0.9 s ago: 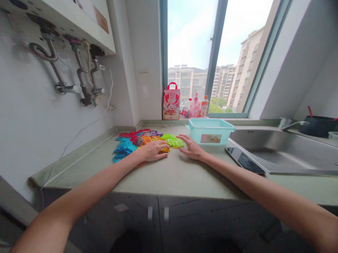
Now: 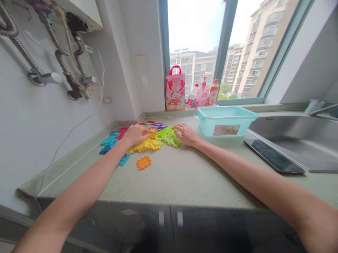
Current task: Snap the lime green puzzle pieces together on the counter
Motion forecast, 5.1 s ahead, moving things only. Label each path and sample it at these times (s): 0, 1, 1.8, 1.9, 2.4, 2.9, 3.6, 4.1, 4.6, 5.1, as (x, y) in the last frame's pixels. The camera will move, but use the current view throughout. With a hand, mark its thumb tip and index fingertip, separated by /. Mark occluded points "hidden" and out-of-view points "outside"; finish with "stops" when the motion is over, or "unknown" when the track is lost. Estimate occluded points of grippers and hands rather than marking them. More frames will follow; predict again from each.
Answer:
yellow puzzle pieces: (147, 145) (159, 146) (137, 146) (137, 146) (137, 146) (151, 148) (160, 150) stops
left hand: (148, 134)/(148, 134) (168, 142)/(167, 138) (171, 147)/(173, 141) (171, 146)/(173, 141) (178, 151)/(181, 149) (159, 139)/(152, 143) (157, 133)/(157, 132) (165, 135)/(167, 134) (162, 140)/(161, 138) (166, 139)/(168, 133)
right hand: (174, 132)/(171, 131) (175, 134)/(170, 131) (180, 127)/(175, 128) (180, 128)/(175, 129) (179, 129)/(174, 131) (173, 136)/(172, 138) (172, 136)/(168, 131) (171, 135)/(170, 137) (175, 137)/(169, 131) (173, 136)/(168, 134)

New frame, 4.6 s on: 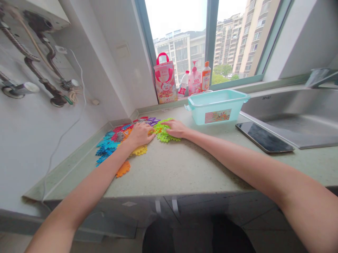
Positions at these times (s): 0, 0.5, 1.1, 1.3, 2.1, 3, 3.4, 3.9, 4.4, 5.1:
stack of lime green puzzle pieces: (166, 132) (167, 132) (167, 134) (167, 132) (168, 132) (175, 135) (177, 138) stops
left hand: (155, 135)/(154, 133) (157, 134)/(159, 127) (147, 132)/(147, 131) (139, 123)/(139, 126) (160, 123)/(162, 125) (174, 132)/(173, 127) (176, 133)/(174, 127) (167, 140)/(165, 134) (168, 139)/(166, 133) (171, 142)/(168, 135)
right hand: (167, 130)/(161, 124) (165, 129)/(161, 128) (162, 130)/(161, 129) (166, 121)/(165, 124) (175, 125)/(174, 124) (177, 130)/(175, 128) (178, 128)/(178, 131) (187, 134)/(178, 133) (185, 137)/(178, 133) (184, 136)/(178, 133)

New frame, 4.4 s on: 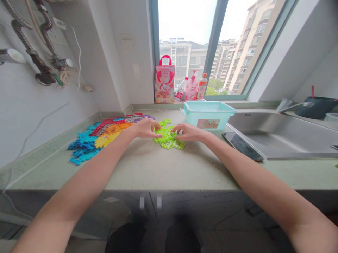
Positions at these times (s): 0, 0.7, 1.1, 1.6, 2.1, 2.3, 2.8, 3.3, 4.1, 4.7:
stack of lime green puzzle pieces: (168, 138) (169, 137) (167, 137) (164, 135) (159, 135) (158, 137) (163, 142) (165, 143) stops
left hand: (161, 137)/(159, 132) (164, 141)/(161, 134) (158, 138)/(155, 133) (156, 143)/(155, 135) (153, 144)/(154, 135) (152, 144)/(154, 136) (158, 150)/(160, 140) (159, 149)/(163, 140) (162, 153)/(160, 144) (153, 153)/(159, 141)
right hand: (177, 138)/(171, 134) (176, 137)/(171, 134) (176, 137)/(171, 133) (171, 135)/(169, 129) (167, 148)/(165, 142) (167, 149)/(164, 142) (170, 140)/(166, 132) (169, 137)/(166, 129) (169, 138)/(166, 129) (167, 149)/(162, 142)

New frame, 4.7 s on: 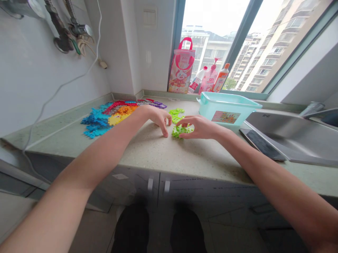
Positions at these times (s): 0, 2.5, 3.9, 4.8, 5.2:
stack of lime green puzzle pieces: (181, 131) (220, 115) hidden hidden hidden
left hand: (166, 137)/(171, 127) (166, 136)/(169, 127) (167, 117)/(167, 115) (168, 117)/(169, 113) (166, 115)/(168, 108)
right hand: (180, 135)/(176, 127) (220, 105)/(225, 110) (226, 98)/(224, 103) (192, 118)/(186, 113) (191, 121)/(186, 120)

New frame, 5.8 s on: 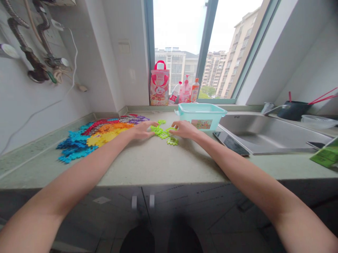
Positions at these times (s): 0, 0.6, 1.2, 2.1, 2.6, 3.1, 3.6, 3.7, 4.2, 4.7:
left hand: (155, 134)/(159, 127) (151, 133)/(153, 126) (156, 138)/(160, 124) (145, 137)/(145, 132) (147, 132)/(146, 126) (154, 137)/(158, 131) (150, 134)/(158, 127) (151, 134)/(157, 126) (151, 134)/(155, 127) (150, 132)/(150, 126)
right hand: (170, 131)/(172, 128) (161, 134)/(166, 132) (168, 130)/(169, 124) (161, 134)/(160, 131) (163, 129)/(163, 129) (164, 127)/(163, 127) (162, 136)/(162, 130) (162, 137)/(162, 131) stops

